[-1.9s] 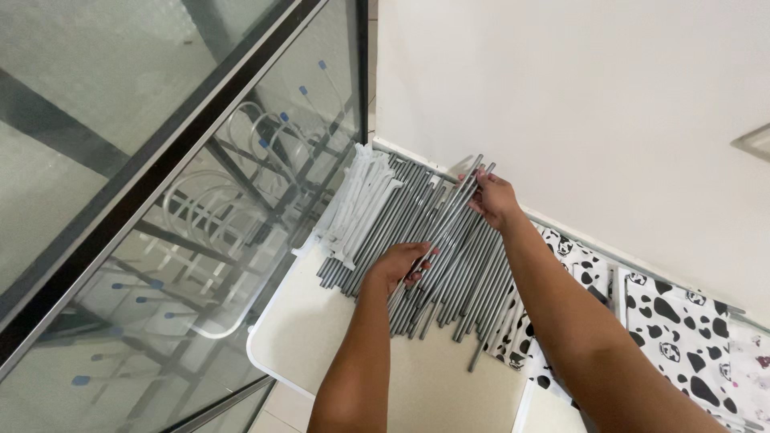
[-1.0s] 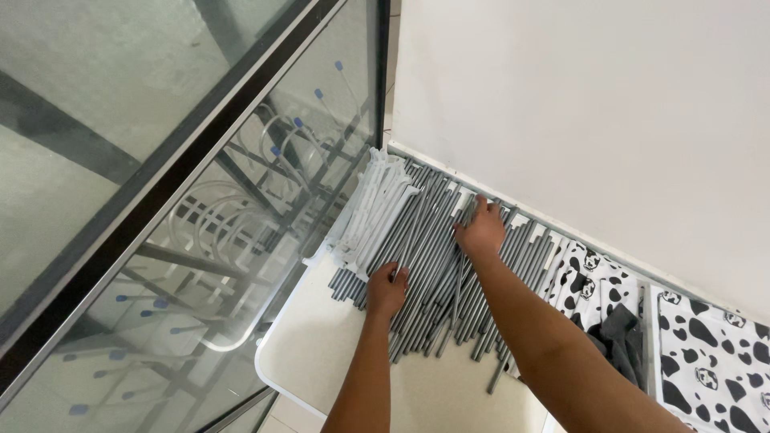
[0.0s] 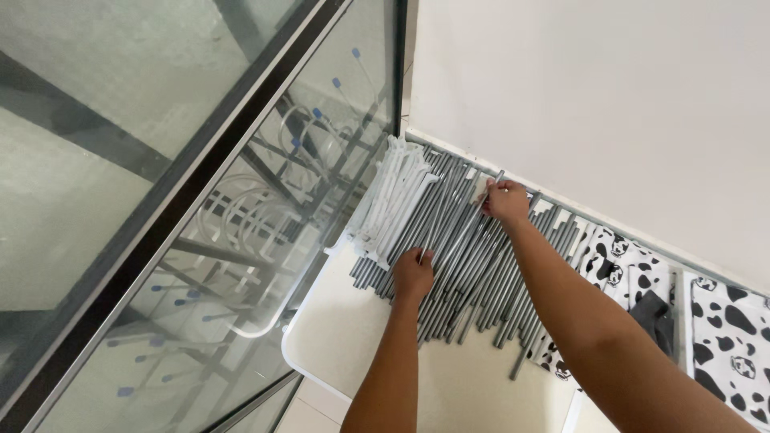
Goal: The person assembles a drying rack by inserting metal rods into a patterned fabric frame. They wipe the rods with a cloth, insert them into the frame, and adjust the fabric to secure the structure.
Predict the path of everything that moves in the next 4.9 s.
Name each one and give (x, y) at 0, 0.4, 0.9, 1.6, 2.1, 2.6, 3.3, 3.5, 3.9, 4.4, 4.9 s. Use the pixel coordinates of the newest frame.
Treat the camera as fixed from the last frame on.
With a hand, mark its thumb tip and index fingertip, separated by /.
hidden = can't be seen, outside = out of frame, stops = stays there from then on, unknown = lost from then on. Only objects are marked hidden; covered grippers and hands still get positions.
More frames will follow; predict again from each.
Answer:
dark gray cloth: (653, 320) (653, 320) (644, 415) (648, 412) (681, 428) (627, 428) (632, 381) (632, 381) (632, 381) (632, 381) (629, 411)
small bunch of gray metal rods: (458, 243) (492, 265) (558, 316) (599, 353) stops
gray metal rod: hidden hidden hidden hidden hidden hidden hidden hidden (433, 252) (429, 254) (537, 315)
left hand: (430, 249)/(425, 256) (481, 283)/(480, 290) (537, 343)/(523, 328) (553, 338)/(541, 325) (569, 355)/(571, 357) (556, 364)/(555, 355) (417, 276)/(411, 265) (421, 270)/(410, 262) (418, 263)/(414, 263) (420, 267)/(417, 267) (519, 346)/(511, 339)
right hand: (489, 177)/(491, 190) (530, 211)/(525, 220) (586, 414)/(628, 401) (721, 430)/(718, 423) outside (610, 372)/(652, 368) (442, 284)/(446, 265) (430, 269)/(434, 253) (444, 263)/(438, 253) (458, 268)/(451, 272) (559, 363)/(576, 347)

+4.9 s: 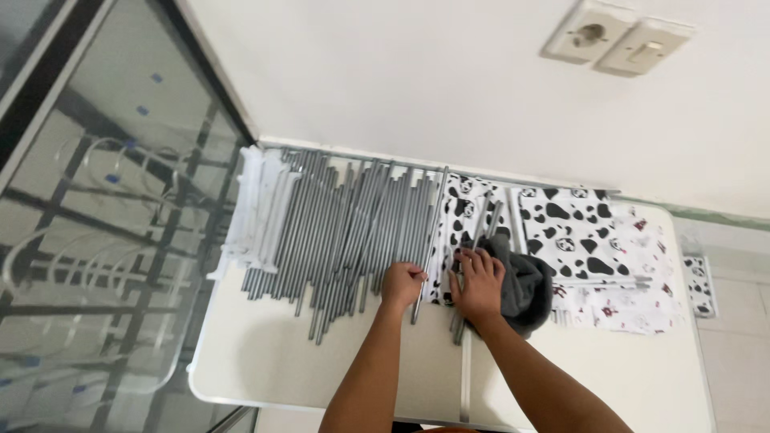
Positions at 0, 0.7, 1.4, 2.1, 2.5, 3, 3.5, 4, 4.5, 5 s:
dark gray cloth: (517, 286) (508, 290) (579, 235) (563, 211) (545, 202) (589, 223) (532, 244) (584, 224) (525, 242) (538, 236)
small bunch of gray metal rods: (476, 253) (521, 276) (743, 413) stops
gray metal rod: (431, 243) (477, 261) (477, 215) (582, 261) (608, 210) (602, 269) (598, 236) (601, 280) (582, 252) (582, 263)
left hand: (425, 275)/(419, 272) (462, 298)/(455, 293) (460, 257)/(452, 266) (551, 278)/(534, 303) (566, 250)/(552, 276) (562, 283)/(542, 308) (565, 256)/(560, 282) (568, 287)/(544, 309) (565, 272)/(558, 302) (568, 285)/(562, 313)
right hand: (451, 273)/(458, 254) (538, 295)/(552, 277) (669, 248)/(614, 230) (655, 202)/(621, 196) (617, 196)/(583, 194) (663, 199)/(632, 197) (587, 218)/(564, 222) (652, 206)/(622, 209) (575, 234)/(558, 236) (589, 221)/(569, 227)

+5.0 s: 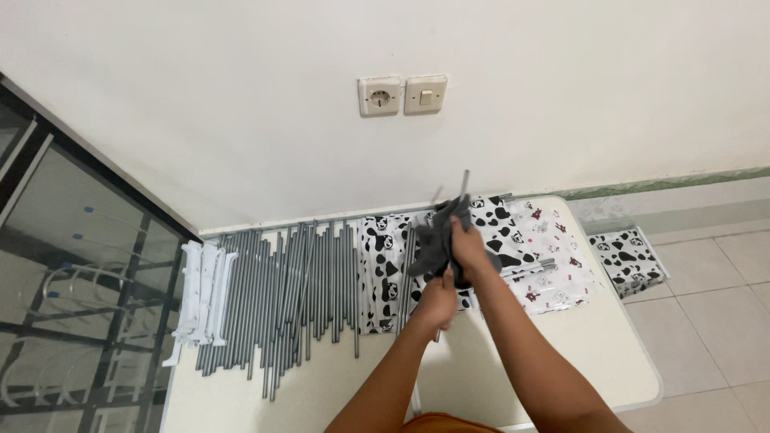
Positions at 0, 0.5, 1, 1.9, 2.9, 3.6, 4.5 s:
dark gray cloth: (438, 243) (433, 289) (425, 307) (434, 334) (468, 326) (456, 322) (440, 218)
gray metal rod: (452, 250) (446, 268) (417, 263) (391, 258) (378, 252) (380, 271) (380, 271)
gray metal rod: hidden hidden hidden hidden hidden (401, 274) (436, 257)
left hand: (448, 271)/(455, 297) (394, 252)/(392, 268) (391, 231)/(392, 233) (400, 268)/(408, 271) (403, 301)/(397, 293) (401, 307)/(391, 295) (426, 276)/(425, 298)
right hand: (454, 217)/(449, 227) (439, 249)/(431, 259) (414, 261)/(410, 278) (417, 290)/(418, 308) (476, 284)/(463, 295) (470, 274)/(449, 284) (463, 191)/(446, 199)

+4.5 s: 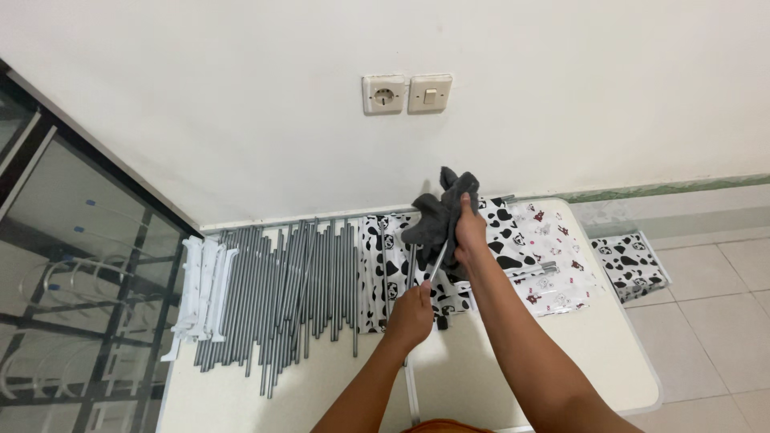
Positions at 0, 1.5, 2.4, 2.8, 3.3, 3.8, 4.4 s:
dark gray cloth: (443, 223) (430, 303) (429, 301) (437, 319) (433, 320) (462, 293) (459, 287)
gray metal rod: (438, 262) (437, 265) (416, 265) (382, 254) (376, 256) (358, 275) (397, 266)
left hand: (427, 281)/(427, 304) (401, 213)/(410, 214) (401, 245)/(410, 248) (367, 233)/(372, 240) (390, 258)/(392, 260) (366, 286)/(361, 288) (396, 295)/(390, 294)
right hand: (466, 196)/(449, 203) (424, 245)/(418, 258) (411, 262)/(413, 276) (413, 282)/(418, 297) (409, 282)/(417, 295) (469, 261)/(467, 270) (472, 264)/(464, 268)

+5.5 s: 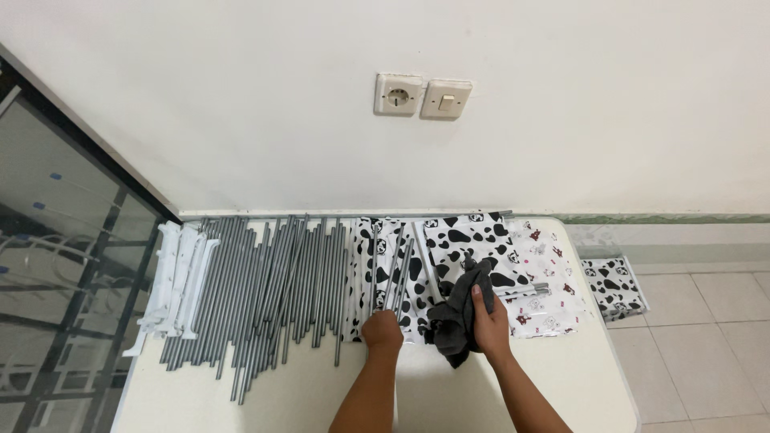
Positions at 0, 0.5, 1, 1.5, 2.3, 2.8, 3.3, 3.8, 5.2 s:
dark gray cloth: (460, 313) (462, 309) (433, 252) (423, 251) (438, 256) (427, 246) (444, 267) (422, 304) (428, 323)
gray metal rod: (401, 286) (396, 287) (434, 302) (444, 257) (451, 281) (445, 256) (461, 261) (435, 277) (417, 254)
left hand: (387, 323)/(388, 323) (389, 306)/(385, 310) (428, 297)/(431, 320) (439, 263)/(444, 283) (450, 285)/(449, 308) (443, 263)/(449, 284) (419, 241)/(416, 256) (415, 226)/(415, 230) (416, 245)/(425, 246)
right hand: (477, 287)/(466, 292) (495, 273)/(479, 275) (485, 218)/(470, 233) (453, 227)/(440, 244) (468, 230)/(459, 240) (445, 225)/(446, 239) (459, 228)/(449, 241) (425, 252)/(416, 266) (433, 264)/(418, 280)

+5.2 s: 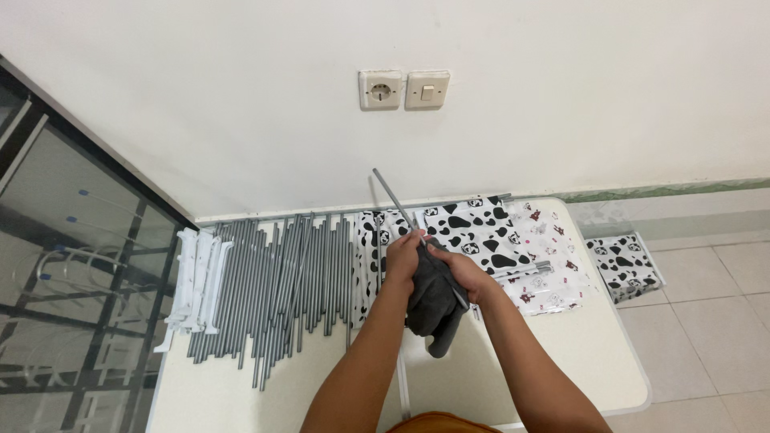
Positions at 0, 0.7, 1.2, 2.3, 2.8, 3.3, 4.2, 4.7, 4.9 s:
dark gray cloth: (433, 301) (438, 305) (433, 329) (463, 302) (464, 309) (447, 292) (418, 244) (463, 216) (437, 251)
gray metal rod: (419, 238) (417, 247) (359, 256) (382, 269) stops
gray metal rod: hidden hidden hidden (411, 262) (408, 266) (406, 266) (437, 255) (477, 231) (458, 239)
left hand: (417, 230)/(426, 230) (421, 243)/(416, 247) (358, 247)/(355, 251) (415, 294)/(409, 294) (406, 299)/(407, 301) (395, 291)/(400, 298) (433, 247)/(439, 276) (457, 275)/(453, 302) (445, 273)/(447, 297)
right hand: (433, 246)/(421, 262) (427, 255)/(420, 273) (422, 295)/(422, 306) (486, 259)/(475, 267) (482, 266)/(472, 276) (475, 248)/(453, 258) (441, 225)/(433, 246) (486, 189)/(472, 198) (456, 230)/(445, 245)

